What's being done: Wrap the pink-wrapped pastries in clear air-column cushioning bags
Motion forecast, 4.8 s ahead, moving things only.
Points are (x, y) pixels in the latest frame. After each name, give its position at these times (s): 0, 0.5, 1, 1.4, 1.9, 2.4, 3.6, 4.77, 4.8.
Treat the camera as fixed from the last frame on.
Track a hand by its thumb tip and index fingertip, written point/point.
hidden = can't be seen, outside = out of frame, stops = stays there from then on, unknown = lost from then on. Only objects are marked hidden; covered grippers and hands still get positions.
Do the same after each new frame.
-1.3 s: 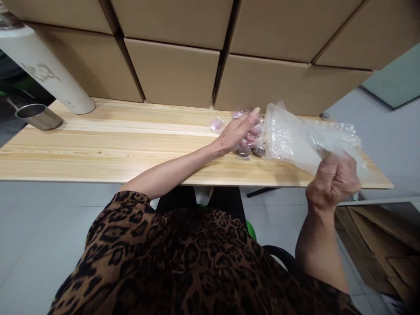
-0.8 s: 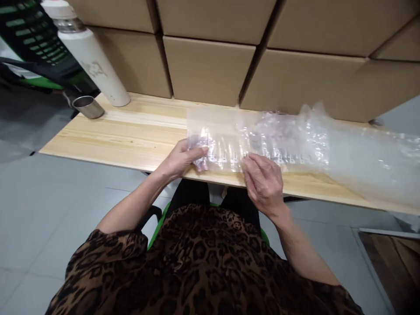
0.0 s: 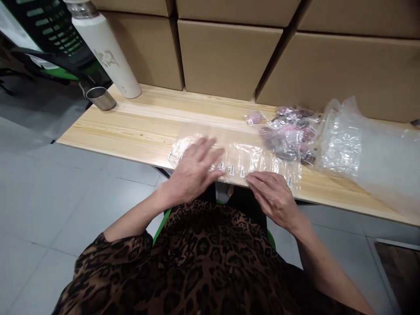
clear air-column bag: (238, 159) (237, 155) (236, 155) (228, 149) stops
pink-wrapped pastries: hidden hidden (279, 101) (271, 134) (260, 181) (258, 182) (258, 178) (257, 187) (258, 188)
left hand: (219, 171)/(223, 152) (247, 187)/(244, 167) (242, 174)/(242, 159) (268, 167)/(258, 155) (267, 167)/(252, 153) (267, 170)/(249, 152) (268, 189)/(264, 161) (251, 187)/(257, 178) (252, 188)/(257, 179)
right hand: (253, 187)/(244, 180) (257, 119)/(258, 109) (272, 103)/(274, 90) (249, 192)/(252, 166) (301, 162)/(306, 148) (297, 146)/(295, 150) (259, 190)/(267, 175) (254, 196)/(261, 178) (254, 196)/(261, 178)

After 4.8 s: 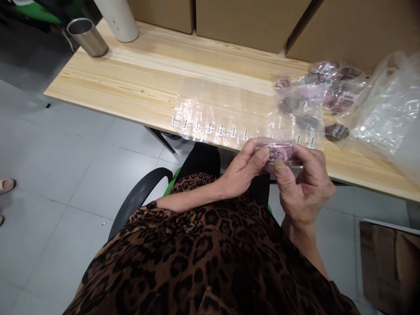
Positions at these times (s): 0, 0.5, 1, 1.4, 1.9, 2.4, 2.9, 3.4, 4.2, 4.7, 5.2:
clear air-column bag: (244, 115) (244, 115) (244, 115) (244, 115) (244, 115) (244, 115) (244, 115) (244, 115) (246, 125) (251, 128) (249, 128)
pink-wrapped pastries: (278, 155) (282, 159) (276, 160) (272, 155) (272, 157) (270, 149) (274, 151) (271, 149) (229, 93) stops
left hand: (275, 152)/(277, 146) (274, 156)/(287, 146) (272, 159)/(278, 157) (264, 153)/(274, 149) (264, 151)/(273, 159) (265, 152)/(272, 148) (272, 158)/(270, 156) (275, 160)/(268, 156) (191, 94)/(187, 97) (207, 63)/(207, 77) (227, 78)/(218, 83)
right hand: (270, 165)/(282, 145) (273, 167)/(285, 149) (273, 158)/(274, 146) (289, 156)/(275, 144) (291, 158)/(283, 146) (268, 158)/(280, 139) (269, 156)/(273, 145) (267, 156)/(270, 151) (217, 90)/(235, 87) (220, 96)/(231, 91) (220, 93)/(240, 91)

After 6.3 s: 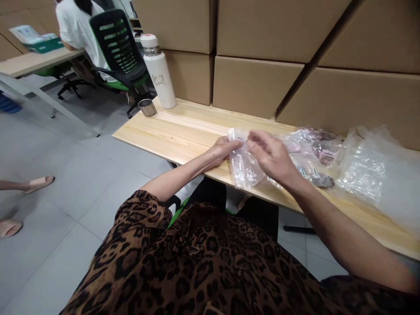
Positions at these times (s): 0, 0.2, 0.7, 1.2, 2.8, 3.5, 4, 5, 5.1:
clear air-column bag: (253, 164) (257, 154) (264, 154) (260, 146) (262, 142) (249, 139) (218, 127) (217, 125) (216, 121)
pink-wrapped pastries: (241, 157) (242, 155) (259, 145) (253, 157) hidden hidden hidden hidden hidden
left hand: (244, 145)/(244, 145) (246, 146)/(246, 145) (254, 142)/(253, 144) (257, 144)/(256, 140) (266, 130)/(264, 129) (256, 135)/(251, 133) (223, 124)/(217, 115) (221, 132)/(219, 118) (220, 128)/(219, 114)
right hand: (247, 143)/(245, 133) (237, 164)/(236, 141) (251, 150)/(254, 139) (251, 164)/(254, 141) (263, 169)/(260, 158) (253, 148)/(256, 131) (220, 136)/(220, 124) (220, 137)/(223, 122) (223, 140)/(226, 123)

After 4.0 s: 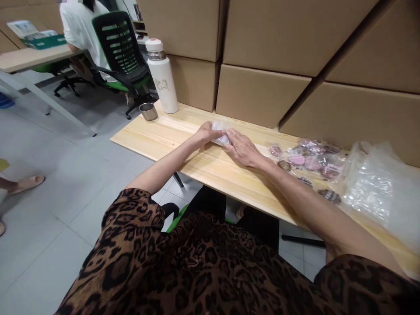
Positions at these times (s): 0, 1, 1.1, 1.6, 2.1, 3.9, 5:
clear air-column bag: (222, 134) (220, 132) (219, 128) (220, 119) (220, 114) stops
clear air-column bag: hidden hidden hidden hidden outside outside (230, 160)
dark round wrapped pastry: (304, 183) (304, 183) (304, 183) (304, 183) (304, 183) (304, 183) (293, 188)
left hand: (227, 132)/(220, 122) (224, 139)/(223, 124) (223, 135)/(222, 120) (221, 124)/(222, 119) (223, 125)/(221, 112) (294, 169)/(290, 152) (189, 158)/(181, 155)
right hand: (224, 144)/(224, 131) (224, 145)/(226, 130) (228, 149)/(231, 131) (345, 182)/(365, 164) (391, 203)/(378, 199) (398, 212)/(389, 202) (292, 194)/(286, 180)

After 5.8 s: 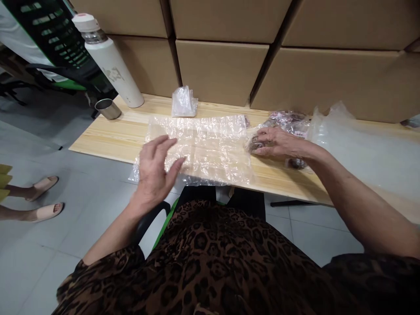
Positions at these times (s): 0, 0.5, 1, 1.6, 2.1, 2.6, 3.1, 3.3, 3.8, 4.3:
clear air-column bag: (197, 151) (197, 151) (197, 151) (197, 151) (197, 151) (197, 151) (203, 160) (220, 162) (250, 163) (238, 163)
dark round wrapped pastry: (264, 139) (277, 139) (288, 142) (274, 148) (272, 147) (275, 159) (242, 167) (265, 166) (303, 132) (236, 136)
brown round wrapped pastry: (257, 140) (257, 140) (261, 138) (270, 142) (269, 145) hidden hidden hidden hidden hidden
left hand: (185, 158)/(179, 140) (258, 138)/(254, 133) (260, 145)/(260, 134) (268, 147)/(273, 141) (269, 150)/(267, 147) (203, 115)/(200, 108) (173, 141)/(165, 131) (189, 147)/(182, 126) (210, 139)/(192, 122) (202, 137)/(197, 129)

